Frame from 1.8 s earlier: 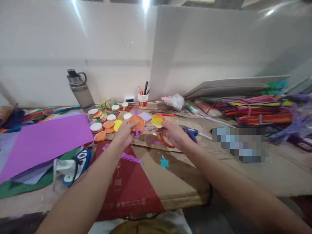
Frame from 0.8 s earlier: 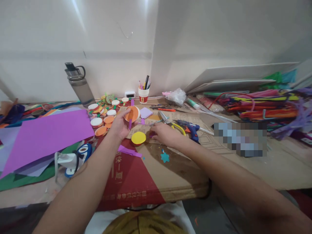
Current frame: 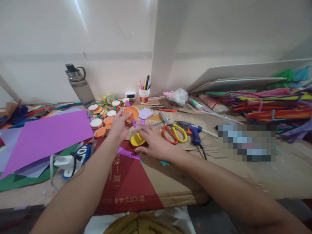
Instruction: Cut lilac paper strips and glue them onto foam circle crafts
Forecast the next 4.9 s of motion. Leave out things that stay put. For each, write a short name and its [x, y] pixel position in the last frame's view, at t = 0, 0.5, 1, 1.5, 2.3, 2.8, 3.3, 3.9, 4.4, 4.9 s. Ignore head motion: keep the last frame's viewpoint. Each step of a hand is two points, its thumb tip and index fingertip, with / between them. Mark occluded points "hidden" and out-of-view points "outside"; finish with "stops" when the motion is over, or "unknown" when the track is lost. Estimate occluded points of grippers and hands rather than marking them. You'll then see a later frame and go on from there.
orange foam circle with lilac strips: [131, 114] [135, 116] [136, 119] [132, 116] [132, 116] [132, 116] [131, 116] [128, 115] stops
yellow foam circle: [137, 139] [148, 123] [149, 123] [145, 134] stops
left hand: [133, 113]/[129, 111] [135, 114]/[133, 112] [136, 116]/[135, 114] [133, 114]/[130, 112] [133, 116]/[129, 112] [133, 117]/[129, 113] [133, 116]/[129, 113] [130, 114]/[125, 113] [129, 115]/[125, 112] [125, 110]/[124, 111]
right hand: [136, 149]/[136, 134] [145, 130]/[149, 115] [145, 130]/[150, 115] [144, 135]/[147, 122] [197, 129]/[198, 124] unknown

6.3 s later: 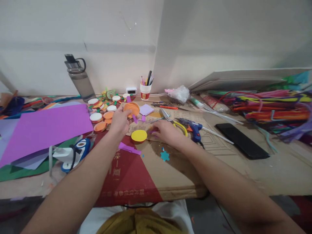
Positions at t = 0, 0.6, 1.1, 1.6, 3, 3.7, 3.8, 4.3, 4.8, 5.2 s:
orange foam circle with lilac strips: [132, 110] [135, 111] [139, 112] [143, 114] [141, 116] [135, 111] stops
short lilac paper strip: hidden [151, 119] [153, 117] [154, 116] [152, 116] [151, 129] stops
left hand: [134, 111]/[130, 106] [137, 114]/[133, 106] [141, 116]/[137, 108] [147, 118]/[142, 110] [141, 114]/[140, 112] [135, 109]/[131, 108] [135, 109]/[132, 109] [135, 109]/[131, 108] [139, 115]/[134, 109] [137, 112]/[132, 110]
right hand: [152, 132]/[152, 131] [153, 120]/[155, 121] [153, 117]/[155, 118] [154, 116]/[155, 116] [155, 116]/[157, 118] [153, 127]/[153, 130] [154, 127]/[153, 128] [174, 107]/[174, 109] [187, 117]/[186, 119] [206, 121]/[204, 122]

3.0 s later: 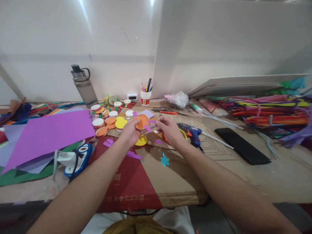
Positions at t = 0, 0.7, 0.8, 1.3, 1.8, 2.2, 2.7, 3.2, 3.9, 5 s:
orange foam circle with lilac strips: [142, 122] [136, 117] [136, 117] [136, 116] [137, 117] [137, 117] [136, 117] [139, 119] stops
blue hot glue gun: [195, 133] [195, 133] [195, 133] [195, 133] [195, 133] [195, 133] [193, 131] [181, 112] [156, 115] [157, 115]
short lilac paper strip: [152, 122] [151, 133] stops
left hand: [141, 119]/[141, 117] [136, 114]/[132, 113] [136, 114]/[133, 114] [136, 114]/[132, 113] [139, 120]/[134, 115] [137, 118]/[133, 115] [138, 118]/[133, 115] [141, 122]/[137, 116] [141, 121]/[140, 116] [142, 117]/[140, 115]
right hand: [155, 121]/[157, 123] [153, 132]/[153, 135] [154, 132]/[153, 133] [173, 112]/[174, 114] [186, 122]/[185, 124] [205, 126]/[203, 127] [193, 135]/[196, 138] [178, 119]/[181, 113] [156, 124]/[155, 111] [159, 124]/[160, 115]

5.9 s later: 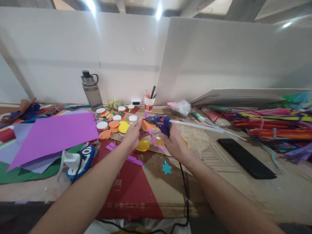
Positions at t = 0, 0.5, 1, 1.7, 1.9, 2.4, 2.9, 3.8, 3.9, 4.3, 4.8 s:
orange foam circle with lilac strips: [146, 125] [145, 123] [140, 118] [145, 125] [145, 123] [143, 120] [144, 120] [139, 117] [139, 118] [140, 118] [142, 119]
left hand: [142, 119]/[146, 122] [140, 118]/[145, 118] [135, 115]/[138, 116] [141, 118]/[146, 119] [140, 118]/[144, 119] [138, 116]/[142, 118] [139, 116]/[142, 118] [132, 114]/[135, 117] [133, 114]/[135, 117] [134, 115]/[137, 117] [137, 116]/[138, 118]

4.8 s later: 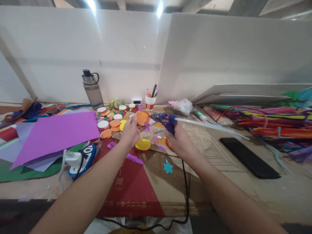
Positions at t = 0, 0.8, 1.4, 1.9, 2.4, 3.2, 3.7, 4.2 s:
orange foam circle with lilac strips: [143, 118] [145, 119] [140, 116] [145, 119] [148, 123] [143, 118] [146, 119] [147, 120]
blue hot glue gun: [168, 121] [169, 120] [166, 122] [168, 120] [167, 122] [162, 125] stops
left hand: [138, 115]/[139, 117] [139, 115]/[142, 116] [133, 113]/[136, 115] [139, 116]/[143, 117] [145, 118]/[148, 119] [138, 114]/[140, 117] [140, 115]/[144, 117] [142, 115]/[145, 119]
right hand: [166, 130]/[166, 123] [167, 129]/[166, 120] [163, 131]/[162, 122] [166, 130]/[166, 122] [164, 131]/[162, 122] [161, 135]/[159, 127] [162, 133]/[160, 124] [162, 133]/[160, 123]

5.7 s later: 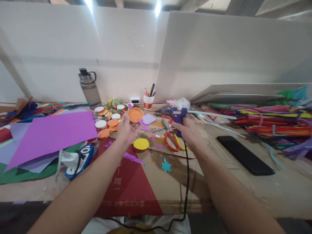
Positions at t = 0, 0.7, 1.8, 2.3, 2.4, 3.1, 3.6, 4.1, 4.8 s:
orange foam circle with lilac strips: [136, 115] [137, 117] [143, 119] [146, 116] [146, 117] [148, 117] [148, 118] [147, 123] [146, 127]
yellow foam circle: [141, 144] [141, 144] [153, 119] [150, 123] [151, 121] [152, 121] [152, 121] [157, 117] [151, 124]
blue hot glue gun: [177, 114] [188, 127] [190, 132] stops
left hand: [129, 112]/[131, 112] [130, 113]/[134, 111] [139, 115]/[142, 116] [141, 115]/[144, 116] [141, 116]/[144, 115] [143, 117]/[147, 114] [144, 117]/[148, 115] [142, 118]/[146, 119] [144, 122]/[148, 122]
right hand: [172, 122]/[172, 121] [188, 128]/[191, 129] [151, 128]/[151, 112] [154, 129]/[150, 115] [154, 129]/[152, 113] [153, 129]/[155, 111] [153, 130]/[154, 112] [157, 119]/[157, 114] [150, 130]/[153, 121]

